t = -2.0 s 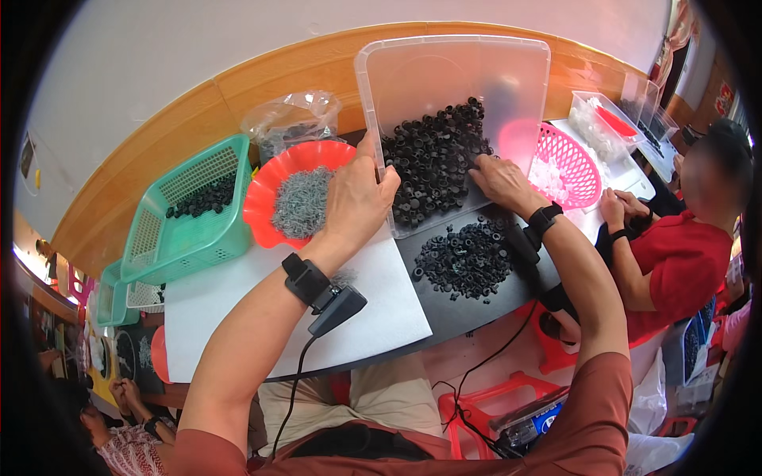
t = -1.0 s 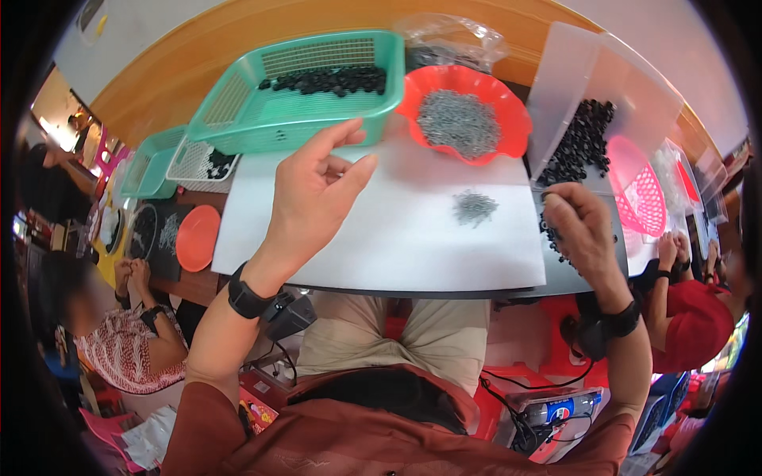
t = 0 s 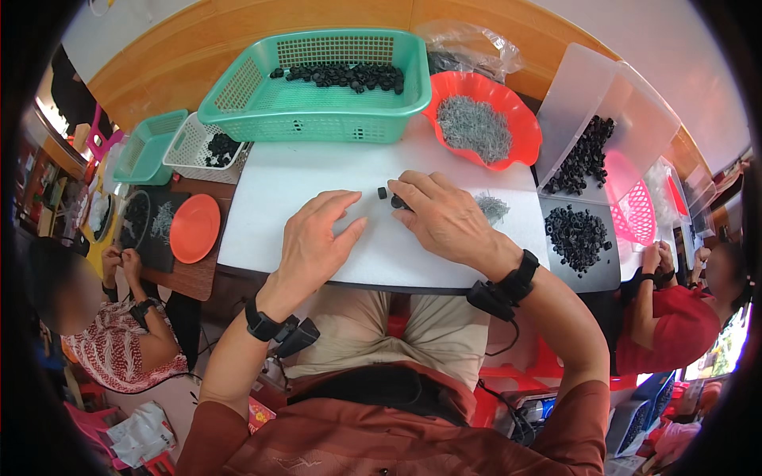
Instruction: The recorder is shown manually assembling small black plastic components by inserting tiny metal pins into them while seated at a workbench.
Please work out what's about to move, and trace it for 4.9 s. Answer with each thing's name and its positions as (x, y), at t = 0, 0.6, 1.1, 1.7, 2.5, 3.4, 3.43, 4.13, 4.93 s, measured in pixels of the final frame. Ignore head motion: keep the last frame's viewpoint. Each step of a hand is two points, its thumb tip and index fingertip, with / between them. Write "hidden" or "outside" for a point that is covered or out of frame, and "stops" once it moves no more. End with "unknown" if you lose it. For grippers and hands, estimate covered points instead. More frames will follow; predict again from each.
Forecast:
handful of black plastic caps: (398, 200) (412, 204) (426, 210) (423, 211) hidden hidden hidden (419, 195) (419, 195)
left hand: (360, 225)/(355, 194) (396, 227)/(392, 181) (438, 234)/(443, 183) (433, 218)/(435, 205) (534, 170)/(536, 122) (558, 148)/(566, 101) (558, 148)/(566, 101) (560, 149)/(563, 105) (560, 151)/(559, 109)
right hand: (403, 217)/(397, 188) (459, 224)/(458, 202) (499, 252)/(501, 244) (538, 262)/(544, 254) (554, 198)/(573, 177) (542, 185)/(554, 166) (542, 185)/(554, 166) (551, 179)/(554, 168) (562, 171)/(564, 165)

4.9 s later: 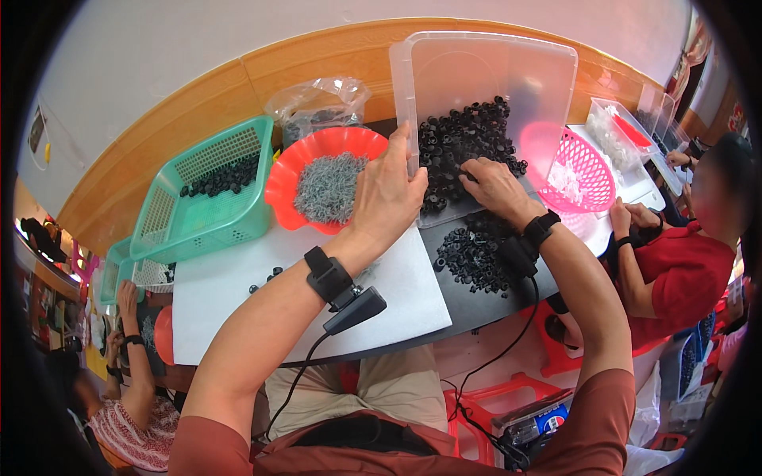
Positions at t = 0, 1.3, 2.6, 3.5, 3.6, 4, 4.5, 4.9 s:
handful of black plastic caps: (472, 178) (403, 266) (277, 279) hidden hidden hidden hidden hidden
left hand: (420, 171)/(403, 126) (265, 297)/(249, 265) (305, 314)/(253, 252) (303, 313)/(271, 262) (302, 313)/(271, 263) (301, 313)/(280, 269) (301, 313)/(291, 273) (293, 314)/(275, 270)
right hand: (462, 179)/(465, 171) (379, 264)/(382, 266) (274, 291)/(267, 270) (295, 270)/(291, 264) (299, 268)/(292, 263) (311, 269)/(297, 272) (319, 268)/(307, 267) (423, 252)/(422, 242)

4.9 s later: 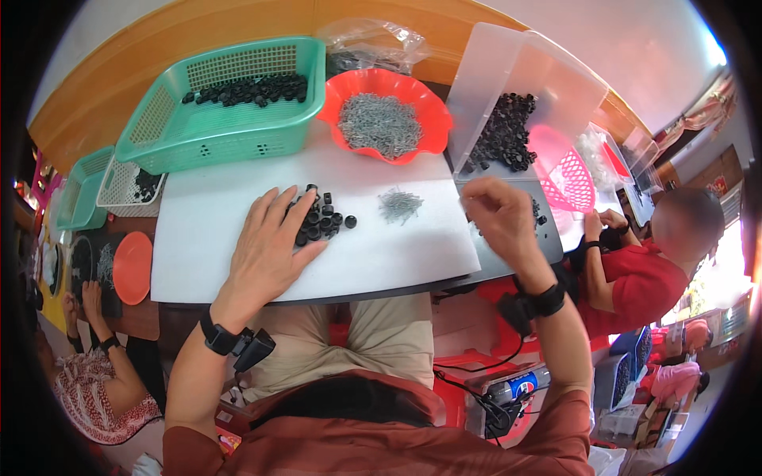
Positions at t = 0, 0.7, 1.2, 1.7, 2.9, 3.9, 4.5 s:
handful of black plastic caps: hidden (469, 164) (471, 161) (470, 163) (487, 174) (333, 210) hidden
right hand: (465, 202)/(466, 194) (461, 176)/(457, 152) (465, 166)/(460, 154) (466, 164)/(465, 159) (483, 175)/(476, 167) (340, 211)/(329, 200) (369, 195)/(357, 187)

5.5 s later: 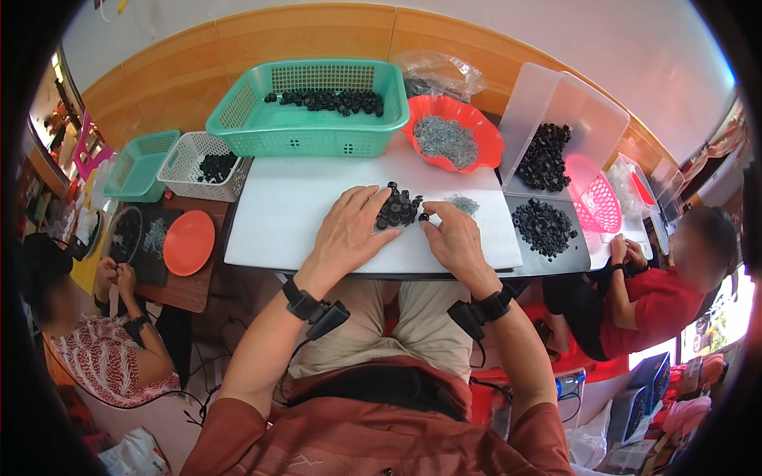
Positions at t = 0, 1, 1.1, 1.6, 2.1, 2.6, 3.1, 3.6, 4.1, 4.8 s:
small black plastic hub: (424, 217) (424, 217) (424, 217) (424, 217) (424, 217) (420, 222) (423, 232) (420, 265) (419, 267) (416, 271)
left hand: (392, 233)/(385, 190) (388, 231)/(384, 195) (386, 225)/(382, 192) (365, 202)/(366, 186) (370, 210)/(371, 194) (370, 208)/(371, 196) (387, 233)/(387, 216) (410, 260)/(415, 255) (414, 271)/(412, 262) (411, 278)/(409, 269)
right hand: (425, 226)/(426, 205) (425, 230)/(427, 209) (426, 229)/(427, 209) (429, 226)/(428, 210) (429, 227)/(429, 210) (423, 229)/(425, 211) (424, 243)/(430, 222) (425, 275)/(430, 253) (470, 224)/(472, 219) (469, 226)/(474, 222)

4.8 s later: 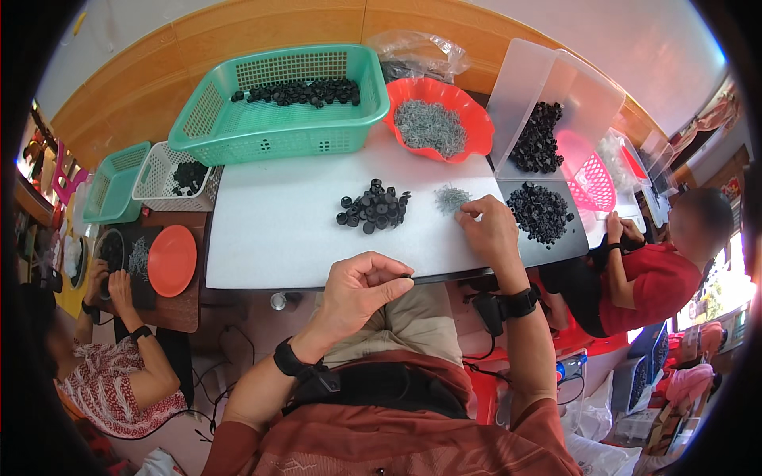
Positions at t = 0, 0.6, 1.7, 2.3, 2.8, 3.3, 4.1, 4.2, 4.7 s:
small black plastic hub: (410, 276) (393, 263) hidden hidden hidden hidden (413, 227) (415, 229) (428, 255)
tiny metal pin: (460, 211) (464, 217) (450, 227) (448, 229) (445, 232) (445, 232) (446, 232) (445, 237) (427, 255)
left hand: (405, 284)/(402, 274) (383, 262)/(392, 254) (373, 247)/(377, 234) (372, 243)/(373, 228) (387, 238)/(393, 224) (388, 239)/(394, 231) (403, 238)/(407, 223) (406, 240)/(406, 225) (405, 251)/(413, 244)
right hand: (461, 216)/(466, 212) (465, 220)/(469, 214) (452, 232)/(457, 228) (451, 233)/(455, 229) (449, 234)/(453, 230) (449, 236)/(452, 231) (449, 236)/(453, 230) (447, 241)/(453, 233) (427, 257)/(436, 247)

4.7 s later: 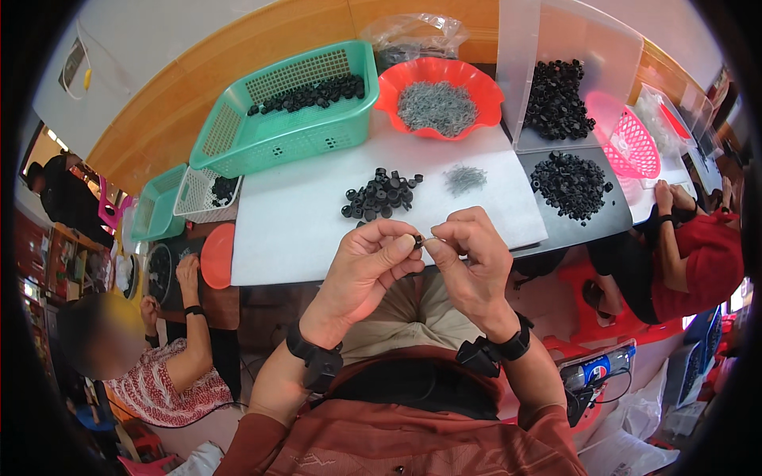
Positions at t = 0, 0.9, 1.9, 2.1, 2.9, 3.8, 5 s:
small black plastic hub: (418, 242) (424, 254) (429, 253) (430, 258) (445, 254) (459, 249) (424, 252)
tiny metal pin: (425, 242) (426, 253) hidden hidden (438, 250) (452, 245) (416, 249)
round black plastic cap: hidden (359, 227) (359, 227) (359, 227) (362, 227) (353, 230) (388, 243)
left hand: (400, 239)/(410, 231) (408, 251)/(414, 248) (412, 250)/(418, 242) (412, 255)/(417, 247) (363, 235)/(357, 221) (365, 238)/(357, 225) (369, 242)/(382, 227)
right hand: (427, 243)/(434, 233) (421, 269)/(427, 241) (427, 261)/(434, 247) (425, 265)/(433, 248) (438, 262)/(449, 247) (454, 257)/(461, 244) (418, 262)/(429, 245)

